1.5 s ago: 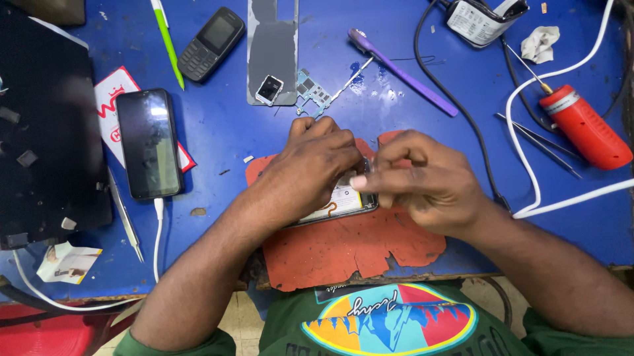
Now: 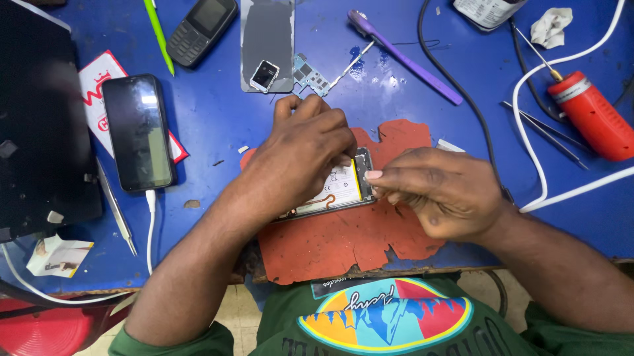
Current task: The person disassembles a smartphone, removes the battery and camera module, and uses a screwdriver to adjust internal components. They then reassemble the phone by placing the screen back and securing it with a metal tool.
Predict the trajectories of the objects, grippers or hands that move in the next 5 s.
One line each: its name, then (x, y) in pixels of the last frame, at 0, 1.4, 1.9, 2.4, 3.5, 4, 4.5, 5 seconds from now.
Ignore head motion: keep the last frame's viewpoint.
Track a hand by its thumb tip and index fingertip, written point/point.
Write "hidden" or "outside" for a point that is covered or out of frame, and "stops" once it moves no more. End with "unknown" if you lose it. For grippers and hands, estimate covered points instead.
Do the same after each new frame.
small orange screwdriver: (377, 185) (379, 191) (370, 199) (366, 191) (366, 190) (382, 181) (383, 181) (375, 187)
left hand: (344, 161)/(348, 154) (339, 163)/(351, 163) (342, 166)/(349, 163) (339, 172)/(350, 166) (344, 177)/(350, 170) (349, 184)/(349, 176) (364, 196)/(367, 180) (321, 128)/(336, 122)
right hand: (396, 186)/(375, 173) (401, 193)/(376, 190) (395, 208)/(355, 207) (393, 204)/(350, 207) (396, 193)/(349, 203) (390, 186)/(353, 192) (390, 178)/(382, 166) (392, 184)/(361, 172)

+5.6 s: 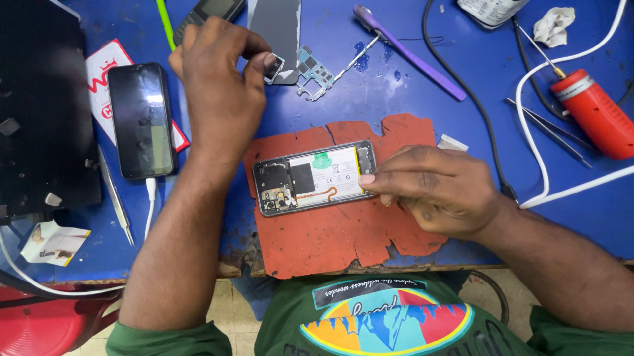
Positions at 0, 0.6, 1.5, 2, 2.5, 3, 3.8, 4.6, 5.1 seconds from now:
opened smartphone with exposed battery: (316, 178) (316, 178) (315, 180) (316, 182) (319, 182) (319, 182) (325, 181) (372, 168) (368, 168)
small orange screwdriver: (380, 188) (372, 196) (374, 196) (375, 187) (405, 163) (416, 154) (423, 149) (419, 156) (363, 185)
left hand: (266, 61)/(263, 53) (278, 39)/(281, 31) (350, 196)/(357, 180) (353, 198)/(359, 179) (353, 176)/(358, 167) (278, 62)/(276, 56) (318, 205)/(316, 141) (363, 215)/(368, 132) (316, 214)/(335, 132)
right hand: (397, 183)/(368, 178) (381, 210)/(352, 209) (404, 215)/(357, 209) (399, 193)/(358, 195) (417, 153)/(420, 137) (412, 147)/(424, 125) (421, 140)/(435, 120) (427, 151)/(439, 128) (376, 184)/(364, 171)

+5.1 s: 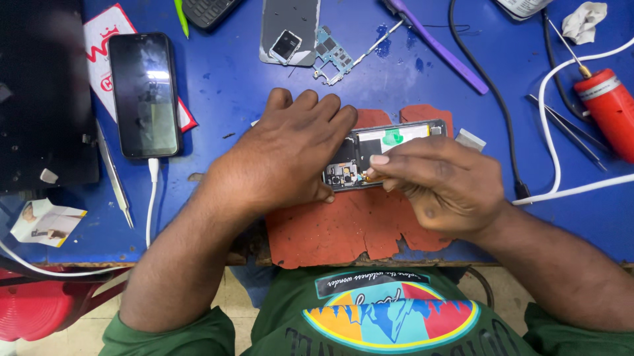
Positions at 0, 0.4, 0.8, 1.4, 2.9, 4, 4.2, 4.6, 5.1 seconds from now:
small orange screwdriver: (378, 173) (373, 175) (360, 185) (366, 172) (368, 166) (370, 157) stops
left hand: (323, 201)/(350, 116) (323, 199)/(349, 121) (331, 187)/(349, 119) (331, 123)/(336, 103) (341, 158)/(351, 149) (284, 39)/(280, 33) (288, 21)/(279, 12) (272, 5)/outside (337, 106)/(343, 96)
right hand: (391, 173)/(382, 157) (394, 173)/(373, 165) (375, 198)/(336, 196) (380, 193)/(354, 180) (387, 176)/(353, 176) (391, 151)/(361, 143) (403, 178)/(349, 171) (381, 170)/(342, 165) (390, 153)/(352, 159)

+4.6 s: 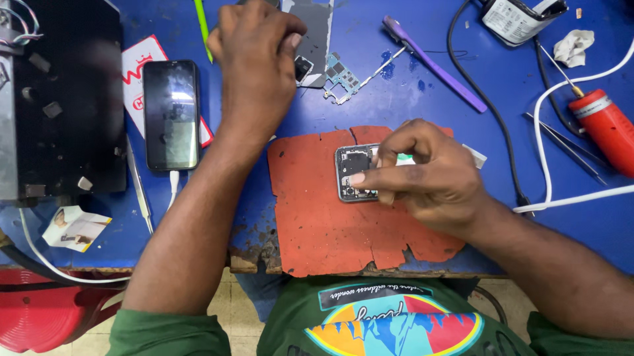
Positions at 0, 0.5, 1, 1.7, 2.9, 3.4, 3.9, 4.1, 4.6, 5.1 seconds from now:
small orange screwdriver: (376, 173) (379, 176) (381, 173) (402, 141) (374, 142) (380, 150) (381, 142) stops
left hand: (298, 43)/(305, 32) (351, 129)/(357, 120) (355, 160)/(361, 151) (341, 114)/(345, 103) (325, 63)/(328, 52) (335, 110)/(346, 100) (333, 119)/(344, 110) (332, 122)/(343, 111) (342, 138)/(352, 128) (347, 146)/(360, 132)
right hand: (391, 187)/(357, 179) (399, 171)/(367, 173) (398, 172)/(365, 162) (414, 135)/(400, 107) (393, 143)/(357, 133) (384, 144)/(349, 142) (386, 141)/(350, 127) (389, 140)/(358, 128) (399, 143)/(357, 135) (385, 140)/(362, 121)

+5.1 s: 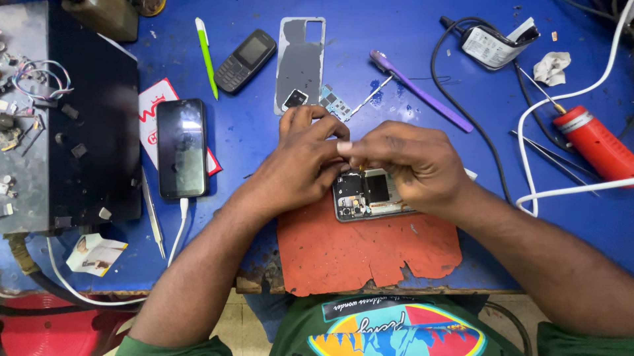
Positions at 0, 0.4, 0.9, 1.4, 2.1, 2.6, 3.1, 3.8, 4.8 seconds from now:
small orange screwdriver: (364, 163) (363, 162) (370, 153) (355, 160) (342, 170) (346, 163) (348, 161) (348, 164) (355, 160)
left hand: (340, 169)/(350, 156) (342, 170)/(351, 159) (324, 129)/(326, 119) (296, 82)/(295, 76) (301, 83)/(302, 74) (314, 111)/(317, 104) (321, 128)/(324, 118) (320, 134)/(327, 126) (304, 92)/(305, 86)
right hand: (372, 161)/(346, 146) (382, 158)/(348, 149) (387, 147)/(359, 126) (367, 153)/(338, 141) (363, 174)/(318, 169) (359, 163)/(320, 153) (354, 161)/(324, 147) (345, 168)/(319, 153) (364, 156)/(338, 133)

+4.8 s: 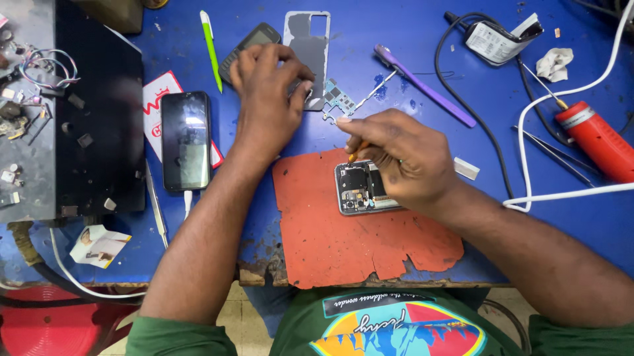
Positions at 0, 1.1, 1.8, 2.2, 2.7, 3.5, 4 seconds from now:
small orange screwdriver: (360, 150) (347, 169) (350, 164) (348, 164) (346, 161) (358, 152) (353, 155)
left hand: (309, 85)/(310, 79) (308, 79)/(310, 71) (321, 134)/(325, 121) (331, 167)/(335, 152) (331, 168)/(335, 155) (334, 165)/(336, 157) (328, 161)/(332, 153)
right hand: (368, 147)/(344, 123) (349, 173)/(308, 167) (359, 171)/(315, 160) (360, 163)/(323, 155) (353, 165)/(319, 153) (372, 143)/(351, 126) (368, 149)/(342, 132)

